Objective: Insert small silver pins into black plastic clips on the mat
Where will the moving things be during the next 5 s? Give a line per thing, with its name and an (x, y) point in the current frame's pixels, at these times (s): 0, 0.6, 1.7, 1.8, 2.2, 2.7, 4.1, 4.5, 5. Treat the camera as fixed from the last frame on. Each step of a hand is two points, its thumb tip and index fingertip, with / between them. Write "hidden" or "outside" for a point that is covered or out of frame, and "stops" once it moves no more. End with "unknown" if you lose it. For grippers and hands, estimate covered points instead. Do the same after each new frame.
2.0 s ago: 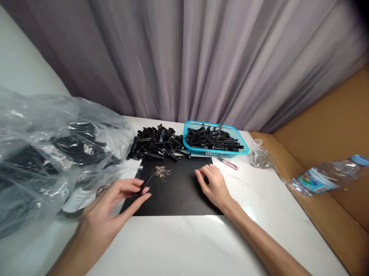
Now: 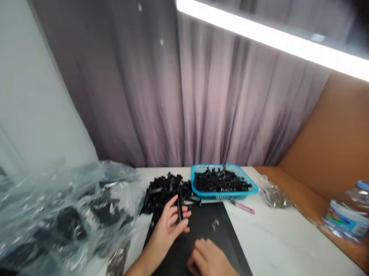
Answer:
black plastic clip: (180, 208) (179, 217) (197, 232) (202, 237) (205, 247) (208, 240) (211, 247) (210, 248) (207, 241)
thin white-tipped stick tool: hidden hidden (233, 223) (235, 226) (236, 227) (232, 239) (224, 255) (227, 247) (230, 237)
left hand: (185, 220)/(177, 199) (195, 226)/(180, 203) (209, 244)/(203, 243) (215, 261)/(206, 258) (221, 271)/(208, 227) (210, 254)/(210, 224) (213, 259)/(214, 230) (212, 258)/(214, 229) (217, 259)/(208, 225)

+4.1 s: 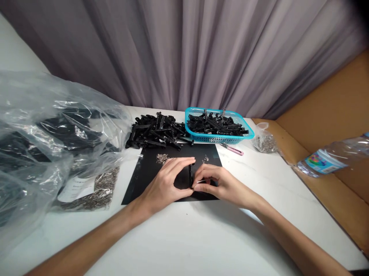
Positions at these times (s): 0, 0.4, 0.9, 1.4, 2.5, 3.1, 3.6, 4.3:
thin white-tipped stick tool: (204, 181) (207, 175) (212, 168) (200, 179) (232, 149) (210, 169) (225, 162) (223, 167)
left hand: (191, 184)/(196, 163) (191, 183)/(196, 163) (196, 184)/(191, 159) (192, 183)/(192, 161) (195, 184)/(191, 161) (196, 183)/(191, 160) (196, 185)/(193, 163) (199, 190)/(194, 163)
right hand: (194, 188)/(194, 190) (190, 188)/(196, 189) (217, 162)/(205, 171) (206, 174)/(197, 180) (221, 156)/(214, 162) (208, 163)/(205, 166) (209, 162)/(207, 160) (204, 163)/(203, 161)

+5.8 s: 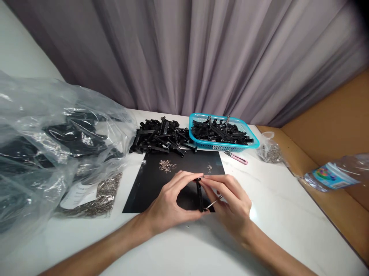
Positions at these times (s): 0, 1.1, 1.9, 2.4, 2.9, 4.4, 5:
thin white-tipped stick tool: (213, 202) (228, 189) (206, 179) (207, 184) (219, 178) (212, 177) (213, 181)
left hand: (207, 210)/(206, 176) (205, 209)/(202, 177) (204, 208)/(201, 180) (203, 211)/(204, 184) (202, 208)/(203, 179) (172, 151)/(177, 145) (171, 152)/(178, 148)
right hand: (208, 185)/(201, 182) (233, 163)/(217, 187) (208, 177)/(205, 182) (207, 181)/(204, 186) (218, 177)/(214, 172) (209, 177)/(203, 167) (212, 180)/(204, 172)

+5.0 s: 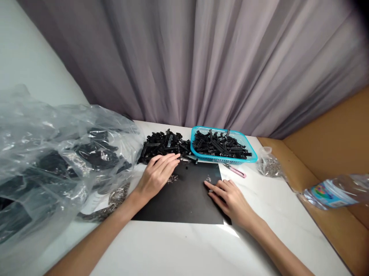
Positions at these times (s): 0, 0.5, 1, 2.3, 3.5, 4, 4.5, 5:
black plastic clip: hidden (191, 181) (199, 190) (199, 191) (199, 194) (198, 179) (197, 183) (195, 180)
thin white-tipped stick tool: (213, 192) (217, 185) (216, 184) (215, 182) (213, 184) (211, 185) (210, 189) (209, 189)
left hand: (175, 165)/(182, 161) (193, 185)/(192, 169) (200, 200)/(200, 180) (202, 208)/(201, 183) (202, 210)/(202, 184) (202, 191)/(198, 172) (204, 197)/(198, 172) (202, 194)/(196, 170)
right hand: (212, 191)/(205, 183) (214, 185)/(211, 186) (212, 185)/(208, 184) (210, 187)/(207, 181) (209, 185)/(208, 185) (208, 188)/(211, 179) (206, 190)/(214, 173) (205, 192)/(210, 177)

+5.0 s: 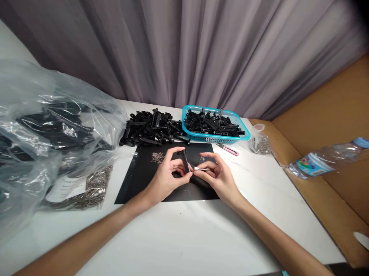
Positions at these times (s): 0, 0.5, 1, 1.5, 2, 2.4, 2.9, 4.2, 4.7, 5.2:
black plastic clip: (186, 161) (186, 160) (195, 172) (195, 173) (196, 174) (195, 175) (195, 174) (194, 171) (193, 169) (189, 173)
thin white-tipped stick tool: (201, 169) (203, 168) (210, 161) (204, 162) (201, 164) (200, 167) (201, 177) (204, 160) (205, 160) (201, 166)
left hand: (194, 174)/(186, 151) (194, 173)/(186, 150) (199, 187)/(196, 161) (199, 189)/(197, 163) (199, 189)/(196, 162) (199, 190)/(196, 163) (198, 190)/(196, 164) (199, 186)/(196, 163) (198, 182)/(195, 158) (194, 166)/(196, 169)
right hand: (196, 172)/(201, 157) (198, 169)/(198, 171) (208, 163)/(206, 163) (203, 164)/(200, 166) (203, 166)/(199, 166) (202, 166)/(197, 167) (201, 168)/(196, 168) (208, 157)/(206, 160) (207, 158)/(207, 161) (203, 164)/(203, 168)

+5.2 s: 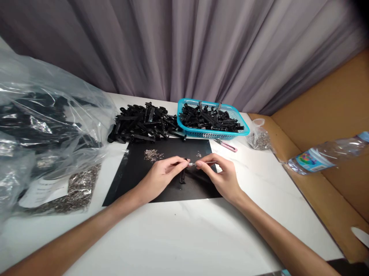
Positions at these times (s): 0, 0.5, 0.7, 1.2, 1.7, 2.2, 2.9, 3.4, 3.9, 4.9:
left hand: (188, 164)/(191, 167) (187, 162)/(191, 164) (187, 162)/(193, 163) (195, 190)/(195, 167) (196, 188)/(190, 163) (195, 190)/(191, 162) (195, 188)/(192, 161) (194, 187)/(191, 162) (191, 184)/(190, 164) (193, 188)/(189, 165)
right hand: (198, 163)/(198, 167) (207, 157)/(201, 162) (191, 166)/(190, 164) (203, 159)/(200, 161) (195, 164)/(193, 165) (194, 164)/(194, 166) (194, 167)/(194, 165) (195, 171)/(189, 165) (194, 170)/(188, 168) (193, 164)/(191, 165)

